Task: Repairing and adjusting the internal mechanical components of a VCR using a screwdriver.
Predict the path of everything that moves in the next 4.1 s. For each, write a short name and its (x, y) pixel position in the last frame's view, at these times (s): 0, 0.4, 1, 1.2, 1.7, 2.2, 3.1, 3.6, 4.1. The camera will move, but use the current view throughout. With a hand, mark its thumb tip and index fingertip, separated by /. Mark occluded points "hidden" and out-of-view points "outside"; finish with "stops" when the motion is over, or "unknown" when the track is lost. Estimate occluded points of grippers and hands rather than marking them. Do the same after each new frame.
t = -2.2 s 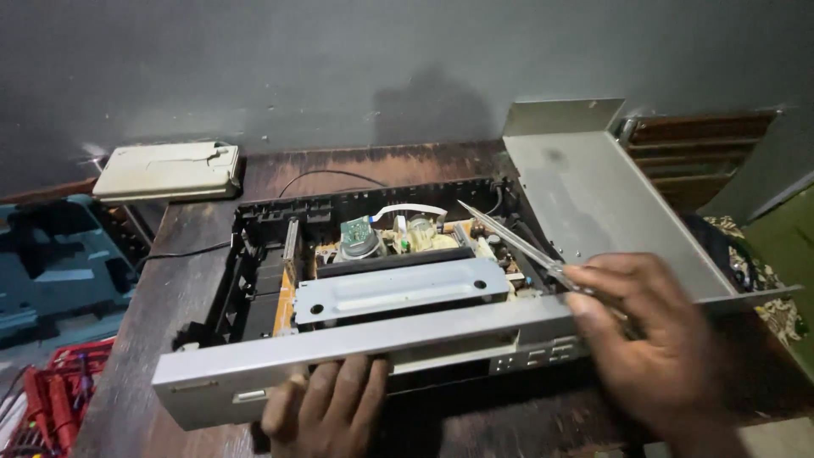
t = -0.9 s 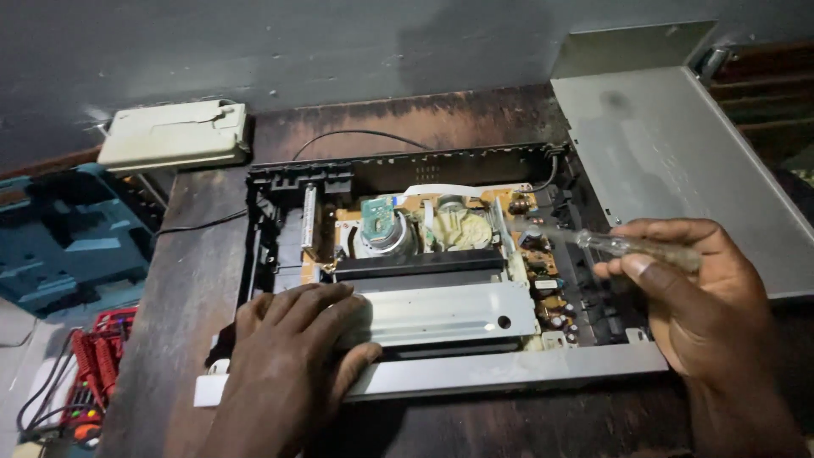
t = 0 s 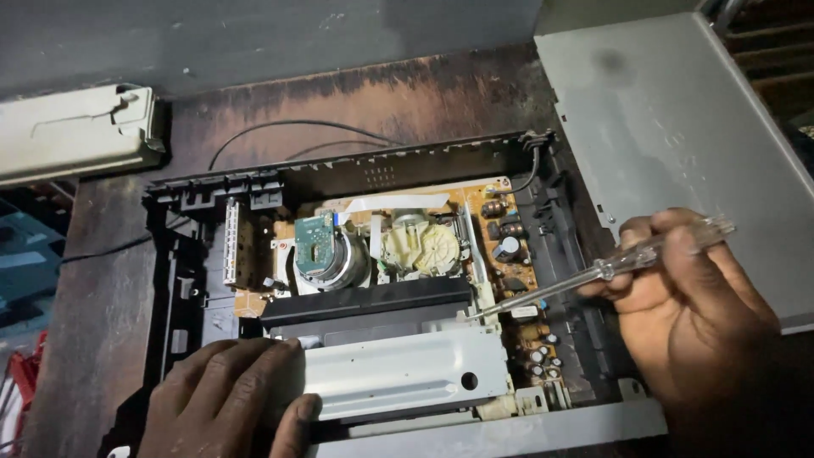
clear-handled screwdriver: (610, 267) (623, 282) (601, 317) (584, 342) (583, 330) (576, 348) (596, 380) (586, 388) (579, 379)
left hand: (313, 397)/(296, 341) (308, 395)/(292, 345) (251, 406)/(246, 387) (245, 411)/(241, 404) (254, 415)/(239, 427) (254, 416)/(237, 434) (232, 421)/(248, 415) (245, 406)/(264, 389) (239, 411)/(263, 382)
right hand: (676, 240)/(654, 231) (707, 226)/(659, 246) (605, 337)/(606, 289) (540, 340)/(579, 332) (537, 324)/(563, 288) (533, 337)/(552, 304) (548, 365)/(559, 339) (537, 364)/(536, 341) (525, 353)/(545, 344)

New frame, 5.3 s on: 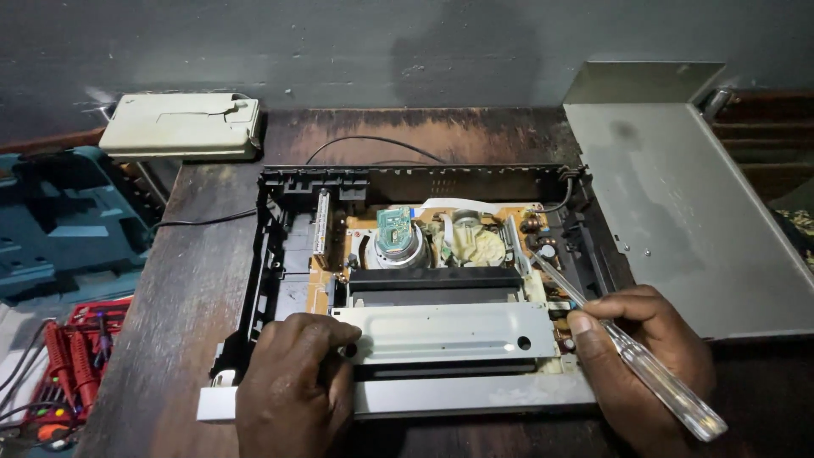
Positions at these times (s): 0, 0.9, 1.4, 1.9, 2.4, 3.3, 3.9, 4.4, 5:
clear-handled screwdriver: (623, 341) (616, 339) (607, 337) (637, 316) (621, 305) (539, 306) (538, 305) (540, 307) (540, 311)
left hand: (340, 358)/(353, 335) (315, 366)/(328, 325) (313, 358)/(325, 322) (312, 359)/(323, 321) (346, 314)/(351, 267) (389, 288)/(392, 275) (388, 288)/(391, 277) (387, 287)/(390, 272) (388, 291)/(388, 280)
right hand: (578, 317)/(591, 311) (575, 313)/(589, 307) (570, 315)/(578, 302) (600, 299)/(607, 283) (579, 295)/(574, 277) (505, 329)/(505, 281) stops

